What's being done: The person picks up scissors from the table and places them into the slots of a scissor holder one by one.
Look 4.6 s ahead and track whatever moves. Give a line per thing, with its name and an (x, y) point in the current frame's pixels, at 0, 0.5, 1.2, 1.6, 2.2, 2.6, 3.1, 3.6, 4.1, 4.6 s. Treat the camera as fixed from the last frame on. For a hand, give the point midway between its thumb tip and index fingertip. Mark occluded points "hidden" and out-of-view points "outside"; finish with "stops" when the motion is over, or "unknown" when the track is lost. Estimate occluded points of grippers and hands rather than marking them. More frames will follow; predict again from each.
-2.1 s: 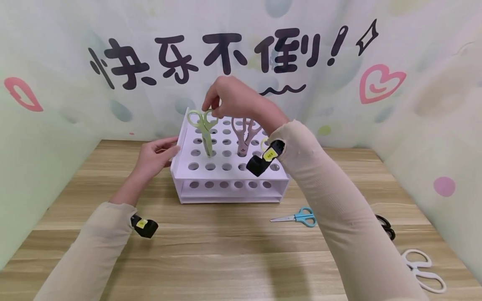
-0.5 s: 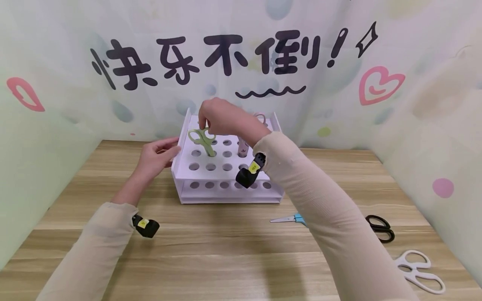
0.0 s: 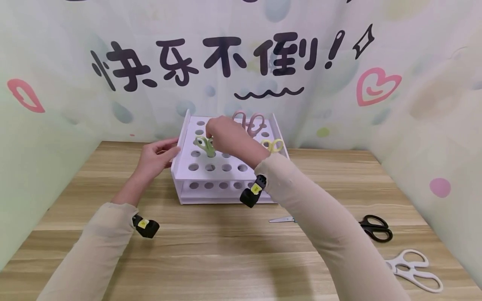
right hand: (213, 140) (213, 136) (219, 139) (218, 141) (225, 148) (250, 154) (280, 162) (298, 173) (308, 200) (312, 217)

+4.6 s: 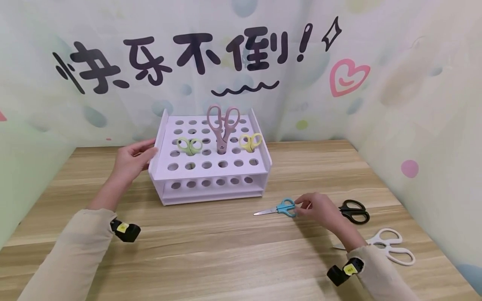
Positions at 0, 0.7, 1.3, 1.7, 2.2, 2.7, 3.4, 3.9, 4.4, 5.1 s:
blue scissors: (278, 209) (278, 209) (278, 208) (278, 208) (279, 210) (280, 207) (278, 202) (273, 190) (271, 166) (266, 138)
right hand: (293, 207) (290, 210) (290, 211) (292, 210) (292, 209) (294, 204) (291, 196) (286, 184) (285, 158) (279, 125)

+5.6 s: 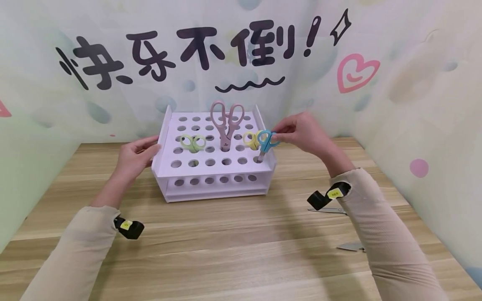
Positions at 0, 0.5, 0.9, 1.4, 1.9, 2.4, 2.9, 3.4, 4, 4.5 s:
blue scissors: (264, 146) (259, 151) (258, 152) stops
right hand: (271, 137) (263, 145) (259, 146) (259, 151) (259, 151) (264, 148) (284, 154) (311, 170) (343, 197) (364, 209)

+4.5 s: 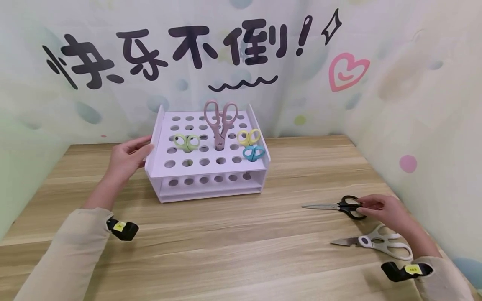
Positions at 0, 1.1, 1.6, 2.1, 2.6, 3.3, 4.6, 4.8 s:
black scissors: (340, 207) (340, 206) (339, 207) (339, 207) (340, 206) (339, 204) (337, 192) (336, 191)
right hand: (356, 205) (358, 212) (357, 214) (357, 215) (358, 213) (360, 211) (362, 190) (362, 188)

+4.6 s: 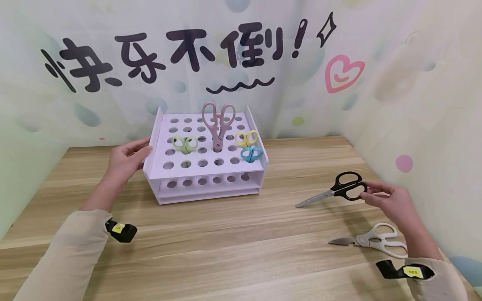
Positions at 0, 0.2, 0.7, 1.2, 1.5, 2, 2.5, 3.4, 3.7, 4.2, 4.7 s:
black scissors: (334, 191) (333, 190) (328, 187) (315, 181) (305, 179) (283, 174) (261, 161) (237, 128) (229, 124) (224, 134) (222, 147)
right hand: (359, 189) (358, 187) (355, 179) (337, 167) (323, 162) (299, 152) (274, 136) (247, 97) (242, 93) (235, 106) (231, 125)

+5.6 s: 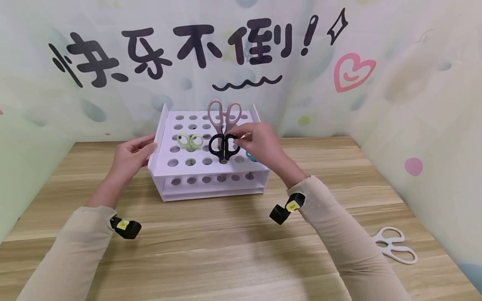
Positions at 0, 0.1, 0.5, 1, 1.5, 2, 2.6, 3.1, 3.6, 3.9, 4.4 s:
right hand: (231, 139) (230, 138) (230, 137) (230, 135) (242, 133) (283, 139) (335, 163) (364, 187) (383, 210) (391, 222) (400, 235)

